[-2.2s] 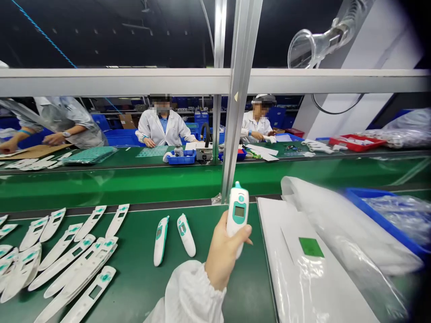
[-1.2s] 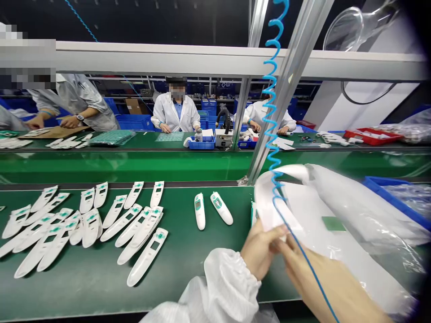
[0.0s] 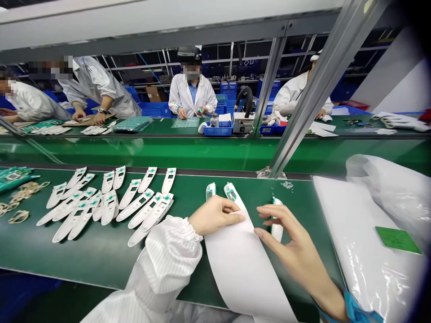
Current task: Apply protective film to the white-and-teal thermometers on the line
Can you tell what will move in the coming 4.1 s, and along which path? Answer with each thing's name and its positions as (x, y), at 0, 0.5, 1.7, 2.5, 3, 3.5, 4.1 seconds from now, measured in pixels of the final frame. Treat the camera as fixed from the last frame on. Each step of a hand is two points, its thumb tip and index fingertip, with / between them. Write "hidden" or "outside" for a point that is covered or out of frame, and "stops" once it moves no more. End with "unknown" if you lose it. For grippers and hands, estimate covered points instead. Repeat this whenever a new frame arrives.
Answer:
white-and-teal thermometer: (211, 192) (211, 192) (211, 192) (218, 195) (228, 193) (240, 190) (240, 190)
white-and-teal thermometer: (235, 198) (235, 198) (235, 198) (240, 196) (255, 201) stops
long glossy white film sheet: (241, 267) (239, 258) (291, 259) (203, 246) (218, 235) (219, 239) (222, 242)
left hand: (247, 216)/(244, 223) (235, 206)/(241, 212) (221, 262)/(226, 222) (193, 204)/(189, 199) (211, 196)/(209, 189) (218, 187)/(222, 193) (223, 191)/(227, 195)
right hand: (255, 230)/(254, 214) (238, 207)/(236, 211) (278, 197)/(284, 192) (213, 205)/(210, 194) (225, 186)/(226, 181) (228, 192)/(229, 182) (227, 190)/(227, 191)

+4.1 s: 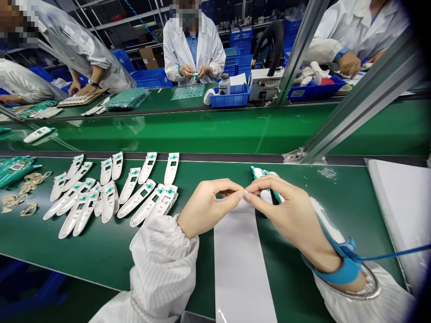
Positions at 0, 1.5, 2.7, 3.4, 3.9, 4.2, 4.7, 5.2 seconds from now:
long glossy white film sheet: (241, 260) (233, 220) (253, 259) (253, 257) (253, 260) (253, 260) (254, 263) (252, 248)
left hand: (241, 194)/(249, 200) (230, 168)/(229, 180) (268, 194)/(268, 205) (263, 195)/(269, 203) (264, 196)/(269, 204) (263, 196)/(267, 204) (265, 195)/(269, 204) (254, 177)/(255, 188)
right hand: (248, 193)/(249, 194) outside (378, 225)/(366, 201) (270, 199)/(268, 200) (274, 208)/(271, 207) (270, 203)/(278, 179) (274, 199)/(278, 188) (262, 192)/(269, 169)

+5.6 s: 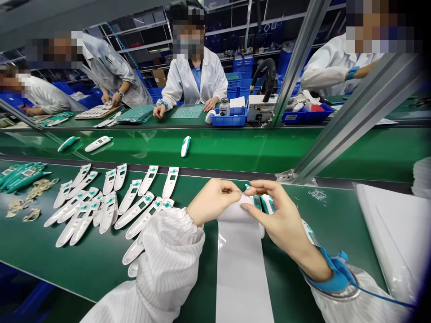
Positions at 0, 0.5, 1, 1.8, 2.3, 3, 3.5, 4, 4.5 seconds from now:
white-and-teal thermometer: (185, 146) (185, 146) (185, 146) (212, 145) (221, 144) (269, 230) (293, 245) (310, 249) (296, 244)
long glossy white film sheet: (241, 262) (242, 260) (242, 257) (235, 231) stops
left hand: (241, 195)/(243, 203) (241, 192)/(245, 199) (241, 190)/(243, 198) (217, 144)/(210, 142) (232, 142)/(226, 139) (276, 230)/(256, 199) (294, 249)/(268, 213) (311, 259)/(277, 210) (303, 256)/(271, 208)
right hand: (245, 203)/(252, 184) (245, 199)/(252, 185) (247, 193)/(251, 186) (280, 173)/(281, 166) (292, 172)/(292, 164) (280, 277)/(277, 251) (299, 268)/(302, 251) (301, 244)/(303, 235) (294, 235)/(298, 225)

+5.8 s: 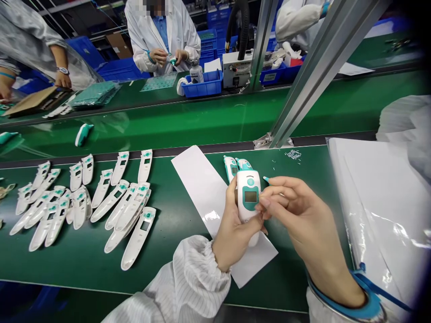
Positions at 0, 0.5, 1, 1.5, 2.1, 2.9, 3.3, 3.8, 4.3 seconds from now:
left hand: (267, 212)/(241, 174) (267, 211)/(240, 174) (268, 213)/(242, 175) (265, 214)/(240, 175) (246, 198)/(238, 174) (245, 199)/(237, 175) stops

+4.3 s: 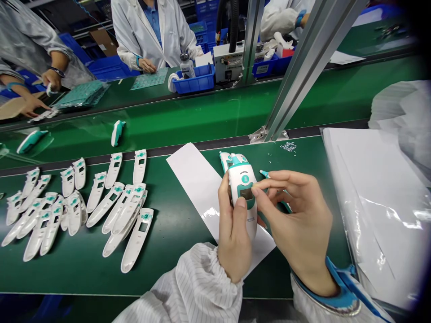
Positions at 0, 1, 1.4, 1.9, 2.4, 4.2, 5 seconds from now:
white-and-teal thermometer: hidden (282, 194) (282, 194) (282, 194) (282, 194) (282, 194) (277, 186)
white-and-teal thermometer: (244, 196) (242, 200) (235, 204) (234, 203) (238, 210) (321, 73) (383, 41)
white-and-teal thermometer: (118, 133) (118, 133) (118, 133) (118, 133) (118, 133) (118, 133) (193, 98)
left hand: (239, 193)/(231, 169) (253, 203)/(235, 170) (243, 196)/(231, 173) (246, 199)/(229, 172) (248, 202)/(235, 175) (183, 133)/(177, 131) (207, 113)/(199, 112)
right hand: (257, 189)/(271, 178) (240, 189)/(234, 178) (254, 189)/(255, 184) (254, 194)/(254, 193) (253, 189)/(248, 169) (303, 86)/(306, 88) (275, 198)/(282, 184)

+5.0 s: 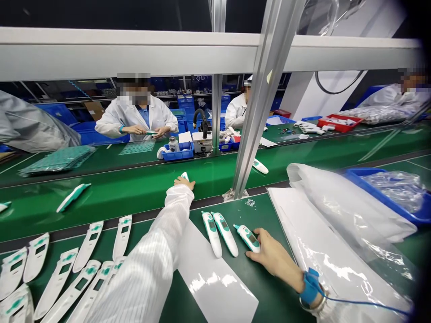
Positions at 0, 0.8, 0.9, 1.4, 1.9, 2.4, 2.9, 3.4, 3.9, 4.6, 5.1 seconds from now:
white-and-teal thermometer: (249, 240) (272, 238) stops
white-and-teal thermometer: (212, 233) (212, 233) (212, 233) (232, 219) (236, 227) stops
white-and-teal thermometer: (226, 233) (226, 233) (222, 231) (243, 216) (252, 232) stops
white-and-teal thermometer: (185, 179) (178, 207) (175, 226) (198, 241) (211, 230) (220, 233) stops
long glossy white film sheet: (210, 278) (210, 278) (210, 278) (210, 278) (209, 280) (201, 302) (216, 315) (216, 321) (209, 317) outside outside
left hand: (191, 179)/(184, 178) (185, 198)/(183, 204) (185, 217)/(181, 221) (211, 239)/(201, 231) (201, 253)/(196, 238) (203, 292)/(189, 256) outside outside outside outside outside
right hand: (250, 251)/(253, 237) (232, 233)/(235, 216) (215, 234)/(218, 213) (227, 225)/(225, 213) (218, 243)/(209, 232) (204, 305)/(198, 271) outside/(211, 301) (214, 300)/(206, 270) (213, 311)/(204, 280) outside unknown

